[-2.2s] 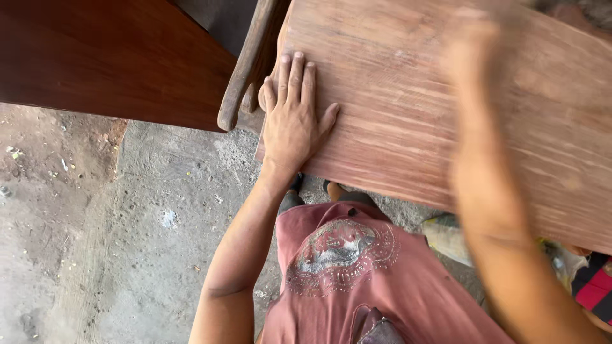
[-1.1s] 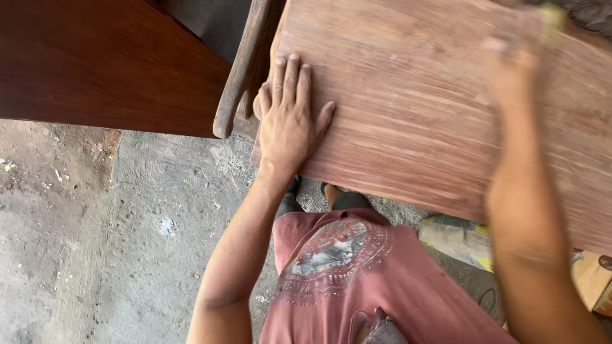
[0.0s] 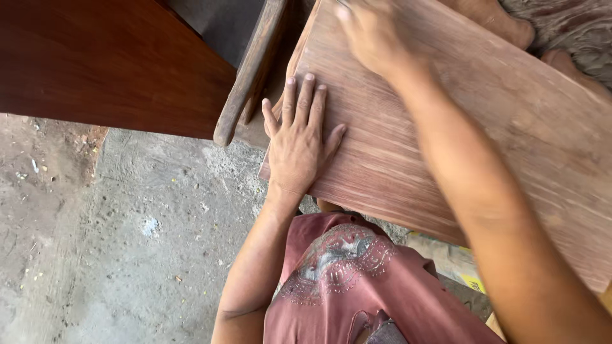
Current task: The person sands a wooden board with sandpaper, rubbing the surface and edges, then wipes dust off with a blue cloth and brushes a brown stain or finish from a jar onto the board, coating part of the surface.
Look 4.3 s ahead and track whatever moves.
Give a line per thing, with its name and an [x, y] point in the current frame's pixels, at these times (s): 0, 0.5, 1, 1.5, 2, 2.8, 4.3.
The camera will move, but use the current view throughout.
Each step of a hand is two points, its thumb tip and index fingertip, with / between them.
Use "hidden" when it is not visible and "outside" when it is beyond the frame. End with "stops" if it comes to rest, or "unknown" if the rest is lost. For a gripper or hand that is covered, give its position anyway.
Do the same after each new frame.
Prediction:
rectangular wooden board: [469, 139] [469, 139] [469, 139] [469, 139] [469, 139] [418, 164] [403, 164]
yellow folded sandpaper: hidden hidden [527, 70] outside [567, 242] hidden [406, 210]
left hand: [343, 126]/[318, 84] [339, 126]/[315, 85] [330, 104]/[307, 77] [385, 73]/[374, 21] [386, 77]/[376, 25] [254, 165]/[240, 135] [264, 180]/[263, 164]
right hand: [350, 13]/[358, 23] [348, 6]/[350, 5] [496, 63]/[510, 48] outside [553, 232]/[581, 224] [475, 251]/[489, 238] [383, 225]/[391, 206]

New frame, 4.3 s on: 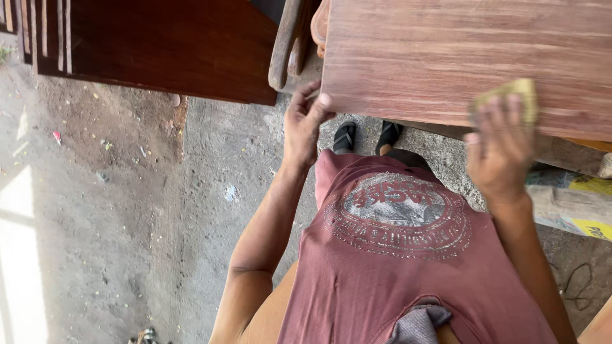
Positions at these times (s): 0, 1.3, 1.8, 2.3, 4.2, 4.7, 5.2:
rectangular wooden board: [497, 43] hidden [574, 71] [590, 44] stops
yellow folded sandpaper: [507, 103] hidden [500, 118] [551, 130] hidden hidden hidden
blue cloth: hidden hidden hidden hidden hidden [251, 253] [378, 11]

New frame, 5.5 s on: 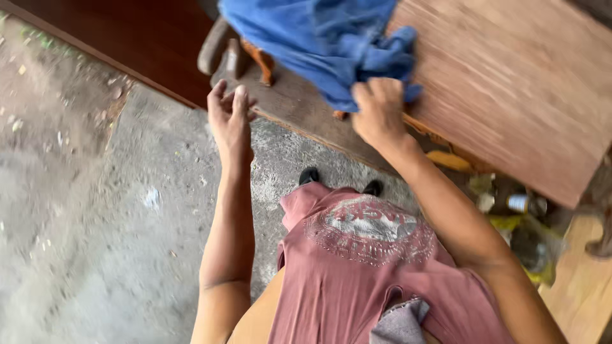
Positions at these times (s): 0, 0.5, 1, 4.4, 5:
blue cloth: [325, 40] [105, 62] outside hidden hidden
open can of wood stain: hidden hidden hidden [546, 159] [599, 154]
yellow-handled paintbrush: hidden hidden hidden [547, 169] [602, 164]
left hand: [244, 88]/[233, 80] [40, 92]/[11, 81] [395, 1]/outside [566, 125]/[559, 88] [561, 119]/[580, 85]
right hand: [362, 98]/[363, 89] [274, 153]/[275, 101] [476, 160]/[494, 146] [545, 171]/[557, 136] [597, 177]/outside

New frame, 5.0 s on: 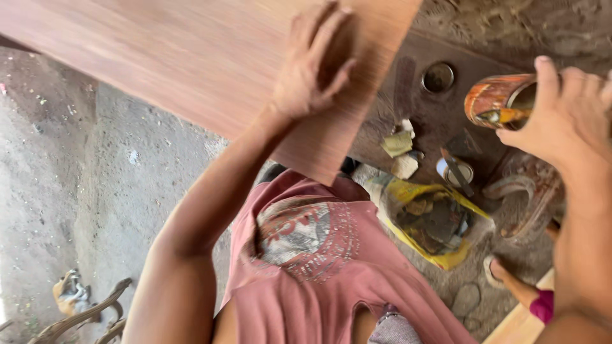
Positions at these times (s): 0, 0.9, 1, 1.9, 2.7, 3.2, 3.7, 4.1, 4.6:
open can of wood stain: [505, 101] [141, 20] [121, 14] [134, 12] [150, 27] [143, 25] outside outside outside
yellow-handled paintbrush: [507, 116] [153, 44] [135, 36] [94, 19] outside [126, 30] [304, 99] [210, 35] outside
left hand: [353, 65]/[345, 12] [153, 87]/[99, 35] [148, 80]/[88, 27] [153, 69]/outside [164, 81]/outside [156, 77]/outside [104, 39]/outside [35, 6]/outside [19, 2]/outside
right hand: [503, 134]/[549, 68] [181, 72]/outside [163, 63]/outside [100, 21]/[91, 10] [90, 2]/outside [123, 22]/[128, 27] [308, 94]/[311, 108] [203, 18]/[210, 24] outside

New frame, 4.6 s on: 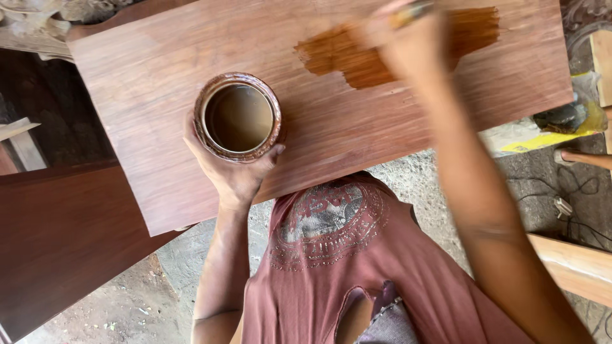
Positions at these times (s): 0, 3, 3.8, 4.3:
open can of wood stain: [239, 118] [268, 113] [250, 119] [254, 127]
yellow-handled paintbrush: [394, 21] hidden [520, 75] [528, 98]
left hand: [282, 147]/[199, 112] [309, 138]/[231, 108] [287, 149]/[210, 110] [288, 158]/[215, 113]
right hand: [372, 17]/[376, 21] outside [493, 71]/[490, 74] [491, 87]/[486, 93]

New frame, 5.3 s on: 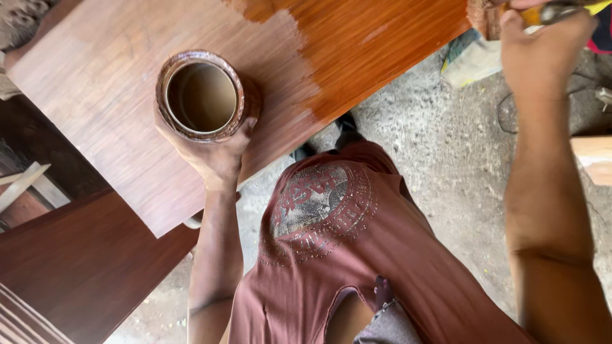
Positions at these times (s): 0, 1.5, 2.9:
open can of wood stain: [204, 97] [253, 61] [252, 60]
yellow-handled paintbrush: [526, 16] outside hidden
left hand: [255, 119]/[165, 96] [305, 90]/[211, 54] [301, 91]/[211, 52]
right hand: [488, 32]/[485, 30] outside outside

